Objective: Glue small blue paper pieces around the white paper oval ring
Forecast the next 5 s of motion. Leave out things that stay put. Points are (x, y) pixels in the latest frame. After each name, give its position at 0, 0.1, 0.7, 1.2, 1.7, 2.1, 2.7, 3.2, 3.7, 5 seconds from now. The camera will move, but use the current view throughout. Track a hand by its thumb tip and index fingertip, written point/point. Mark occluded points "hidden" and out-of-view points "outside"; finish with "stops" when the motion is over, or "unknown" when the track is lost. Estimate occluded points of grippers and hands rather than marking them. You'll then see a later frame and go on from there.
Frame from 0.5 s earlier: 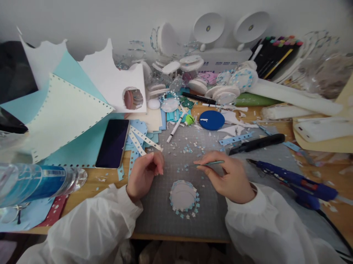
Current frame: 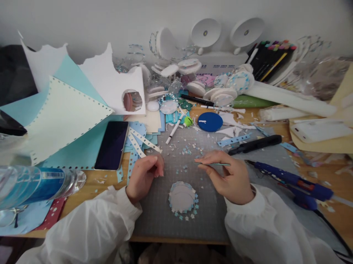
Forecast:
left hand: (157, 156)/(161, 176) (157, 156)/(161, 176) (160, 159)/(161, 177) (163, 161)/(166, 174) (164, 161)/(166, 174) (164, 162)/(166, 174) (166, 162)/(167, 173) (179, 174)/(180, 167) (179, 172)/(178, 174) (179, 172)/(179, 173)
right hand: (202, 164)/(202, 164) (200, 167)/(200, 168) (205, 163)/(208, 162) (200, 167)/(201, 169) (204, 161)/(206, 161) (201, 167)/(201, 168) (206, 161)/(211, 162) (201, 163)/(207, 162) (202, 160)/(209, 160) (202, 163)/(210, 162)

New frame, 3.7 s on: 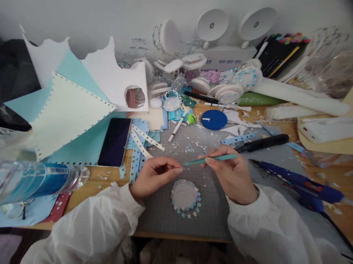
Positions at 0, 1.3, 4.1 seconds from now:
teal tweezers: (211, 159) (212, 162) (162, 191)
blue hot glue gun: (303, 184) (303, 184) (311, 170)
left hand: (182, 170)/(181, 172) (182, 170)/(181, 171) (175, 178)/(168, 188)
right hand: (206, 159)/(213, 158) (206, 162)/(214, 161) (259, 163)/(275, 156)

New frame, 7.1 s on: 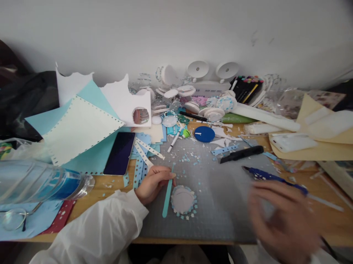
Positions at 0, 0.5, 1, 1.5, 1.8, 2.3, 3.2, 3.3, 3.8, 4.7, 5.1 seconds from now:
teal tweezers: (169, 192) (179, 190) (202, 161) (200, 169) (200, 169) (199, 169) (198, 167) (198, 167) (220, 156) (210, 165) (204, 174)
tiny blue paper piece: (174, 165) (182, 171) (190, 176) (189, 185) (189, 186) (188, 186) hidden hidden hidden hidden hidden
left hand: (175, 175)/(169, 187) (176, 170)/(167, 187) (184, 191)/(186, 189) (183, 191)/(185, 192) (184, 187)/(185, 189) (184, 186)/(184, 188) (183, 185)/(184, 187) (183, 185)/(184, 187) (184, 187)/(187, 189) (174, 167)/(175, 165) (180, 173)/(179, 172)

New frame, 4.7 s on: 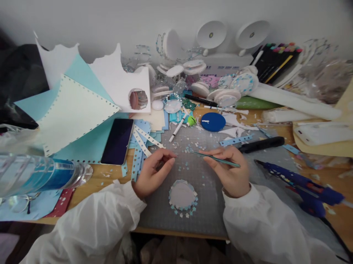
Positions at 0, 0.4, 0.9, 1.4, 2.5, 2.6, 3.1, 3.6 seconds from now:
teal tweezers: (217, 160) (209, 171) (212, 167) (217, 160) (211, 164) (210, 166) (210, 164) (204, 185)
left hand: (174, 160)/(176, 158) (181, 167)/(180, 165) (178, 165)/(180, 166) (179, 166)/(181, 167) (180, 171)/(182, 169) (180, 171)/(181, 171) (180, 169)/(181, 171) (176, 165)/(180, 173)
right hand: (206, 159)/(218, 163) (198, 171)/(210, 175) (202, 168)/(215, 169) (209, 161)/(219, 161) (205, 164)/(216, 164) (203, 166)/(214, 165) (205, 163)/(215, 164) (196, 177)/(196, 183)

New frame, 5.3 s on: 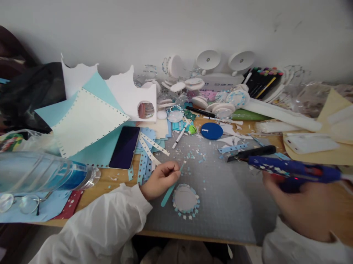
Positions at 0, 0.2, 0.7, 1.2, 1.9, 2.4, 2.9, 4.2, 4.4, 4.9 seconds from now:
teal tweezers: (172, 186) (172, 186) (173, 186) (174, 186) (174, 186) (174, 186) (175, 185) (204, 168) stops
blue hot glue gun: (292, 171) (234, 154) (222, 161) (221, 161) (239, 157) (257, 166) (286, 181) stops
tiny whitish paper piece: (184, 161) (185, 162) (186, 163) (186, 163) (186, 163) (184, 160) hidden (191, 184) stops
left hand: (183, 172)/(172, 177) (184, 172)/(173, 178) (183, 173)/(173, 179) (184, 173)/(173, 178) (183, 173)/(173, 179) (182, 170)/(173, 176) (179, 168)/(172, 176) (185, 188)/(181, 191) stops
right hand: (259, 169)/(274, 180) (225, 161)/(231, 163) (218, 167)/(221, 170) (217, 167)/(221, 171) (225, 162)/(232, 161) unknown

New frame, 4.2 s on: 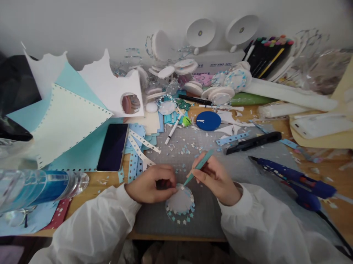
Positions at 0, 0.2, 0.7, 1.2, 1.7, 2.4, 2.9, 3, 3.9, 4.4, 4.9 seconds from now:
white oval ring with blue paper decorations: (180, 202) (180, 202) (180, 200) (180, 200) (180, 200) (180, 201) (180, 199) (180, 199) (179, 198) (180, 198) (181, 195)

